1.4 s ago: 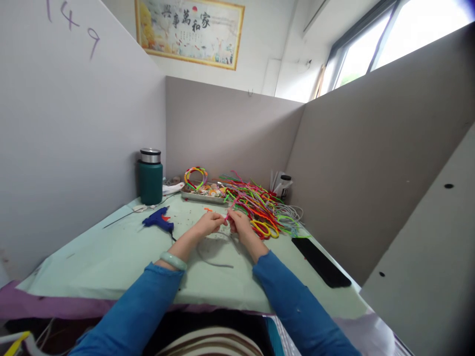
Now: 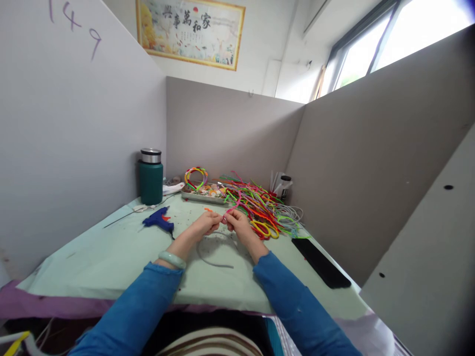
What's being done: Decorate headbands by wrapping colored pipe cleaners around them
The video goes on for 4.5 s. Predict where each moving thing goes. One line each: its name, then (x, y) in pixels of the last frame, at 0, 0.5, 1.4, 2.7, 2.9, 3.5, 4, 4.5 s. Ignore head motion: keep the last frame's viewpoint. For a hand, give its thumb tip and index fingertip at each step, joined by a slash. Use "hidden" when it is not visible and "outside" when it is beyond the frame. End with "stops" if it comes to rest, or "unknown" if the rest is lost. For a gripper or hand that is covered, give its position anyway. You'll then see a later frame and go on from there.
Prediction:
pink pipe cleaner: (229, 211) (231, 211) (231, 212) (230, 212) (232, 210) (231, 209) (233, 208) (238, 201)

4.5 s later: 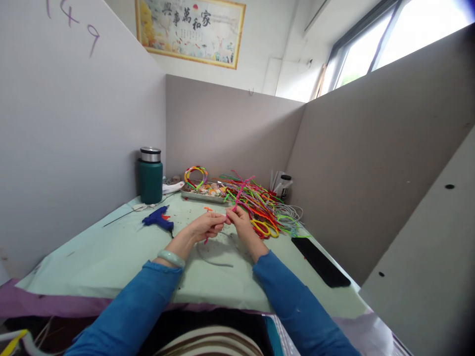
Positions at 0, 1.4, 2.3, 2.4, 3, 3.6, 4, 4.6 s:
pink pipe cleaner: (237, 200) (232, 210) stops

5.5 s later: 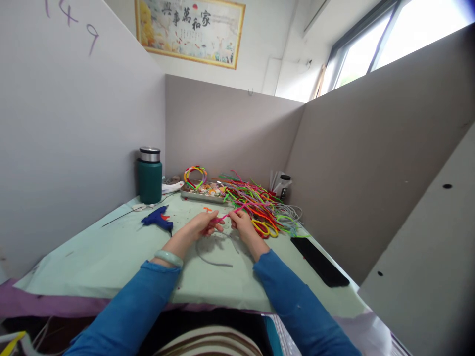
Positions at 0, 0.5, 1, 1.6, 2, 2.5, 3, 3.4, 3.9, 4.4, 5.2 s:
pink pipe cleaner: (238, 209) (238, 209) (240, 209) (248, 207) (250, 207) (250, 207) (250, 207) (237, 212) (236, 210) (238, 207) (241, 208)
left hand: (221, 211)/(224, 223) (221, 223)/(220, 226) (224, 218)/(222, 224) (223, 219)/(220, 222) (225, 216)/(221, 222) (222, 219)/(220, 219) (224, 215)/(223, 224) (225, 223)/(223, 229) (224, 220)/(222, 224) (226, 220)/(225, 225) (229, 242)/(230, 240)

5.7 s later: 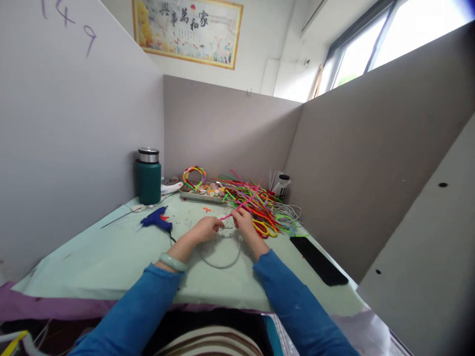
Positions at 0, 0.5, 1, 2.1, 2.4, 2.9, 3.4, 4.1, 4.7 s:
pink pipe cleaner: (239, 208) (239, 207) (240, 202) (234, 199) (233, 199) (237, 208) (236, 208) (239, 212) (240, 212)
thin grey headband: (220, 267) (212, 261) (211, 266) (209, 269) (209, 269) (209, 262) stops
left hand: (216, 229)/(223, 229) (220, 226)/(224, 226) (223, 228)/(227, 228) (228, 229)/(228, 231) (227, 228)/(227, 230) (226, 217)/(225, 220) (222, 213)/(222, 214) (216, 216)/(216, 219) (217, 213)/(217, 219)
right hand: (232, 212)/(236, 218) (232, 213)/(234, 217) (231, 214)/(234, 217) (228, 214)/(230, 218) (227, 214)/(229, 217) (229, 214)/(231, 218) (226, 216)/(228, 219) stops

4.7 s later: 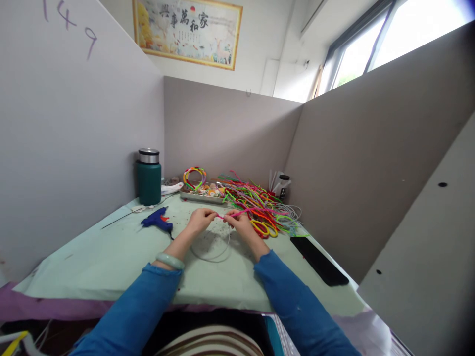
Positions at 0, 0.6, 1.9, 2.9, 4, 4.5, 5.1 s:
pink pipe cleaner: (240, 213) (239, 211) (230, 194) (226, 187) (223, 186) (219, 184) (224, 192)

